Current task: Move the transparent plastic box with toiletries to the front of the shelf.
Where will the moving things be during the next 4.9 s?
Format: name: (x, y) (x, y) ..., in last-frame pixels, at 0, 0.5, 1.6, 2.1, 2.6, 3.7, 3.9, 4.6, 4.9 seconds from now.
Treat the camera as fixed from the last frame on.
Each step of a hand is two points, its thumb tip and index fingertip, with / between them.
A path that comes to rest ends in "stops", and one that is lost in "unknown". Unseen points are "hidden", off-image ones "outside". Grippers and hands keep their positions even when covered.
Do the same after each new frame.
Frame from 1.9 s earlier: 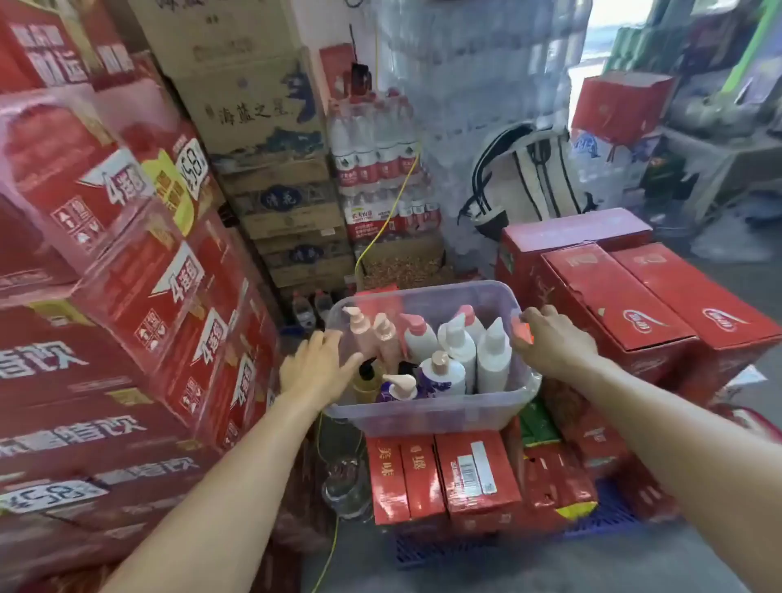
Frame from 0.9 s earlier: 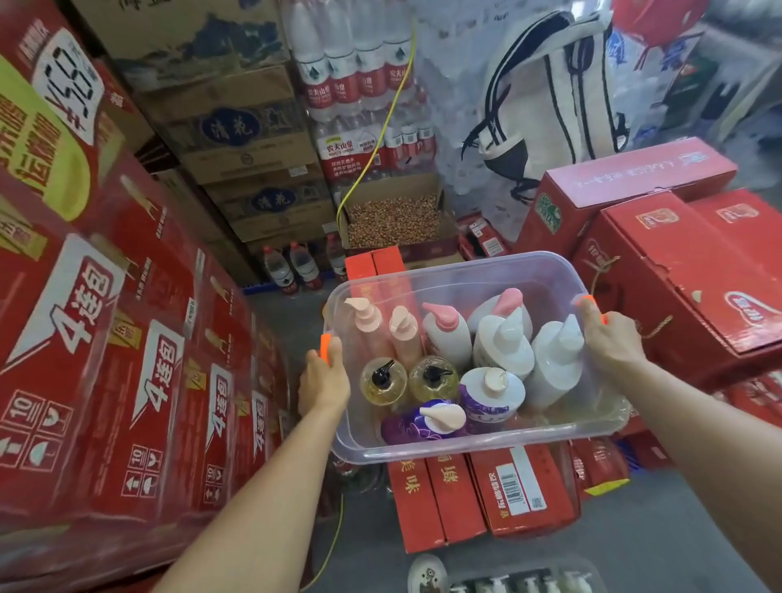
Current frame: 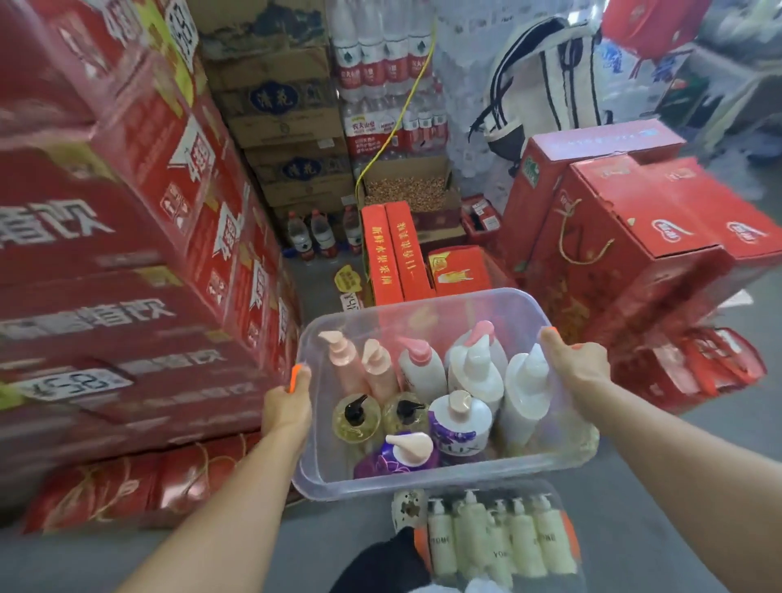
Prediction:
clear plastic box of assorted toiletries: (440, 394) (386, 571) outside outside outside outside outside outside outside
left hand: (304, 364)/(305, 400) outside outside outside outside outside outside outside outside
right hand: (545, 331)/(550, 364) (472, 448)/(495, 467) outside outside outside outside outside outside outside

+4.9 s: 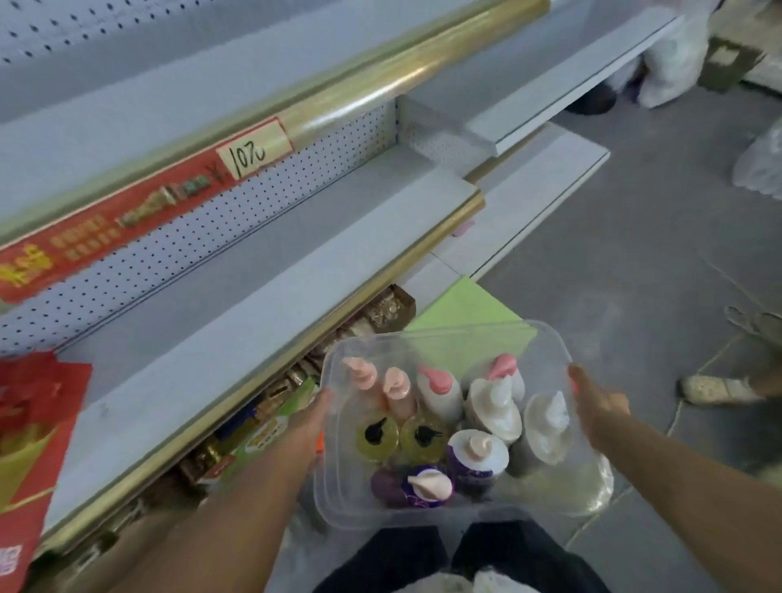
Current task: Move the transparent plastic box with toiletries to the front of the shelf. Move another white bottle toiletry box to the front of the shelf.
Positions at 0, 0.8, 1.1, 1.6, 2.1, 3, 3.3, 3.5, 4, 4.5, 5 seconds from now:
clear plastic box of assorted toiletries: (458, 425) (480, 297) (481, 295) (492, 287) (492, 287) hidden hidden hidden hidden hidden hidden
left hand: (335, 387)/(335, 415) (400, 335)/(412, 354) (399, 323)/(411, 347) (433, 322)/(426, 334) outside unknown
right hand: (568, 361)/(576, 401) (509, 224)/(520, 242) (507, 229)/(516, 248) (495, 229)/(502, 235) (485, 414)/(445, 399) unknown

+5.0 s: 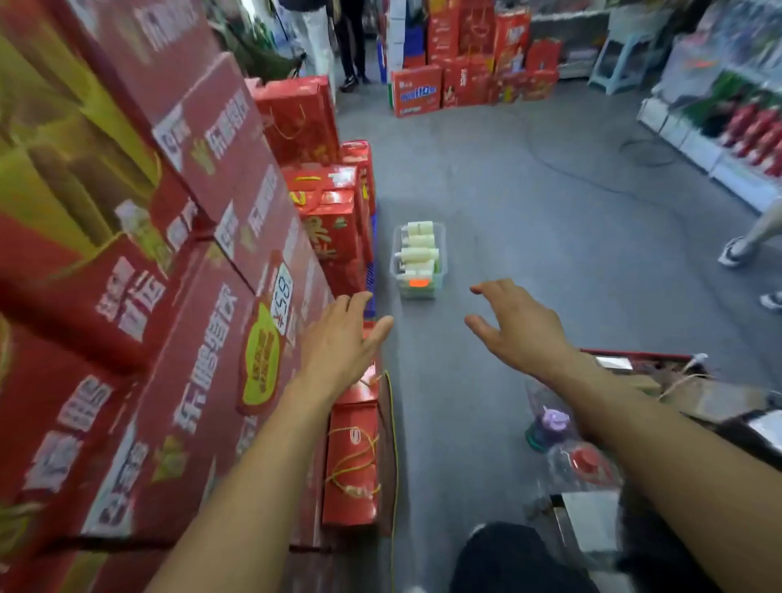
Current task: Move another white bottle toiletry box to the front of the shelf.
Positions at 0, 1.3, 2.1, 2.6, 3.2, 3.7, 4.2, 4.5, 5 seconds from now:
clear plastic box of white bottles: (419, 259) (419, 259) (419, 259) (419, 259) (425, 244) (438, 200) (443, 155) (444, 156) (446, 197)
left hand: (388, 317)/(368, 294) (392, 143)/(380, 149) (417, 243)/(413, 253) (409, 285)/(418, 291) (410, 271)/(422, 271) (422, 218)/(436, 230) (440, 161)/(459, 179) (459, 164)/(476, 178) (498, 216)/(517, 234)
right hand: (470, 314)/(474, 285) (418, 128)/(413, 127) (419, 196)/(418, 198) (410, 219)/(418, 226) (413, 212)/(422, 215) (422, 163)/(433, 171) (416, 119)/(430, 132) (406, 121)/(419, 135) (392, 162)/(403, 175)

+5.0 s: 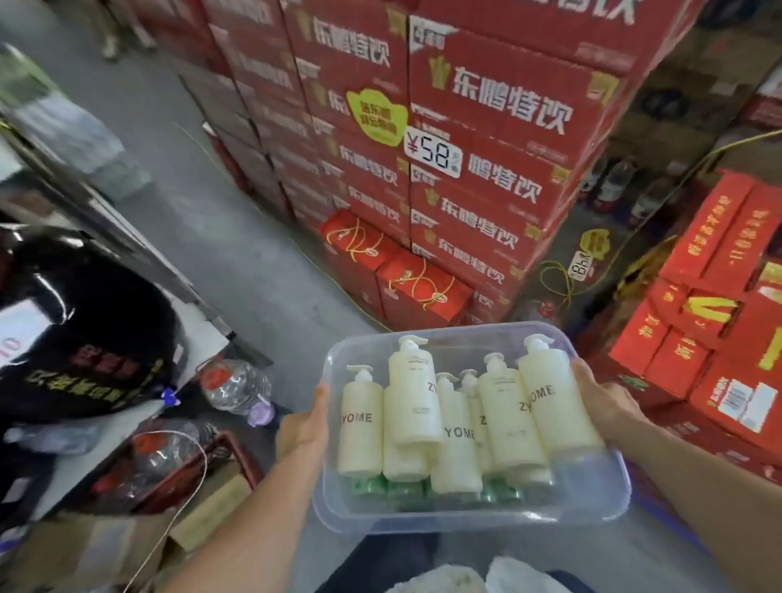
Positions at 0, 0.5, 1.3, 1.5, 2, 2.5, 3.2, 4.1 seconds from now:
clear plastic box of white bottles: (467, 428) (344, 286) (243, 173) (213, 157) (153, 126) (93, 82) (51, 64) (26, 80)
left hand: (321, 380)/(306, 421) (209, 265)/(220, 307) (126, 159)/(143, 202) (102, 150)/(112, 187) (41, 120)/(69, 166) outside outside outside/(17, 83)
right hand: (576, 354)/(578, 407) (405, 205)/(428, 238) (264, 98)/(293, 122) (224, 81)/(255, 108) (151, 46)/(182, 71) (87, 16)/(117, 38) outside/(53, 18) outside

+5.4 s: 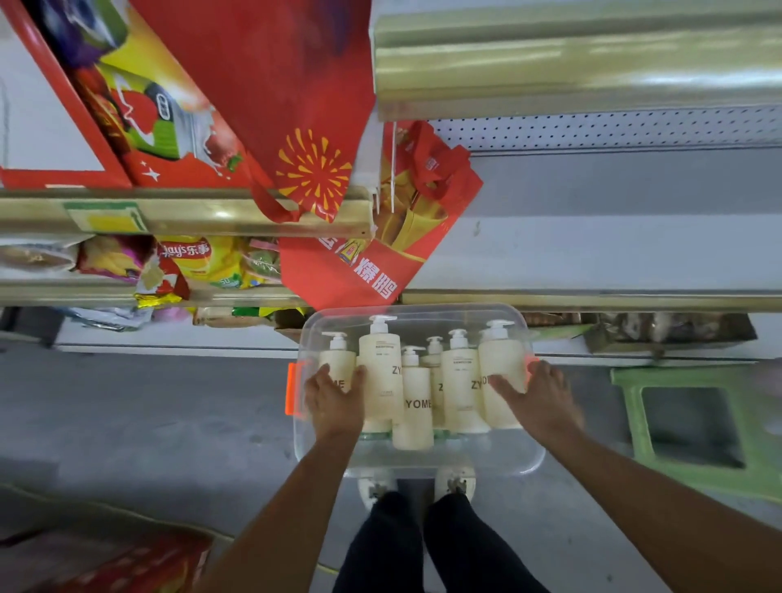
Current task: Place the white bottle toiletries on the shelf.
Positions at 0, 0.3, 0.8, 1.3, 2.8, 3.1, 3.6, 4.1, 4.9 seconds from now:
white ZYOME pump bottle: (380, 370) (379, 361) (389, 360) (379, 322) outside outside outside outside outside
white ZYOME pump bottle: (502, 379) (499, 371) (490, 378) (483, 373) outside outside outside outside outside
left hand: (357, 369)/(323, 367) (404, 364)/(355, 357) (416, 372)/(398, 368) (413, 346)/(396, 317) outside outside outside outside outside
right hand: (493, 379)/(533, 368) (470, 392)/(530, 378) (468, 384)/(485, 387) (468, 378)/(457, 347) outside outside outside outside outside

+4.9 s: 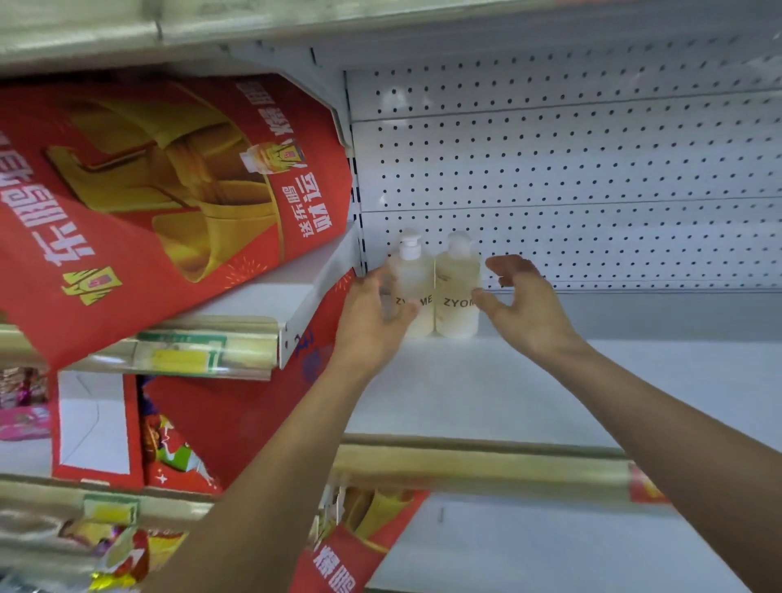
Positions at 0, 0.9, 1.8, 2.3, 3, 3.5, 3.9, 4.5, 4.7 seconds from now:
white ZYOME pump bottle: outside outside outside outside outside (371, 509) (420, 429) (417, 375) (411, 363)
white ZYOME pump bottle: outside outside outside outside outside (517, 396) (535, 355) (514, 311) (509, 298)
left hand: (416, 301)/(397, 273) outside outside outside (340, 544)/(351, 536) (378, 354)/(386, 352) (412, 302)/(425, 310) (398, 272)/(410, 277) (395, 264)/(400, 262)
right hand: (475, 288)/(488, 261) outside outside outside (405, 577)/outside (503, 294)/(547, 311) (519, 285)/(546, 293) (499, 329)/(523, 300) (495, 313)/(522, 291)

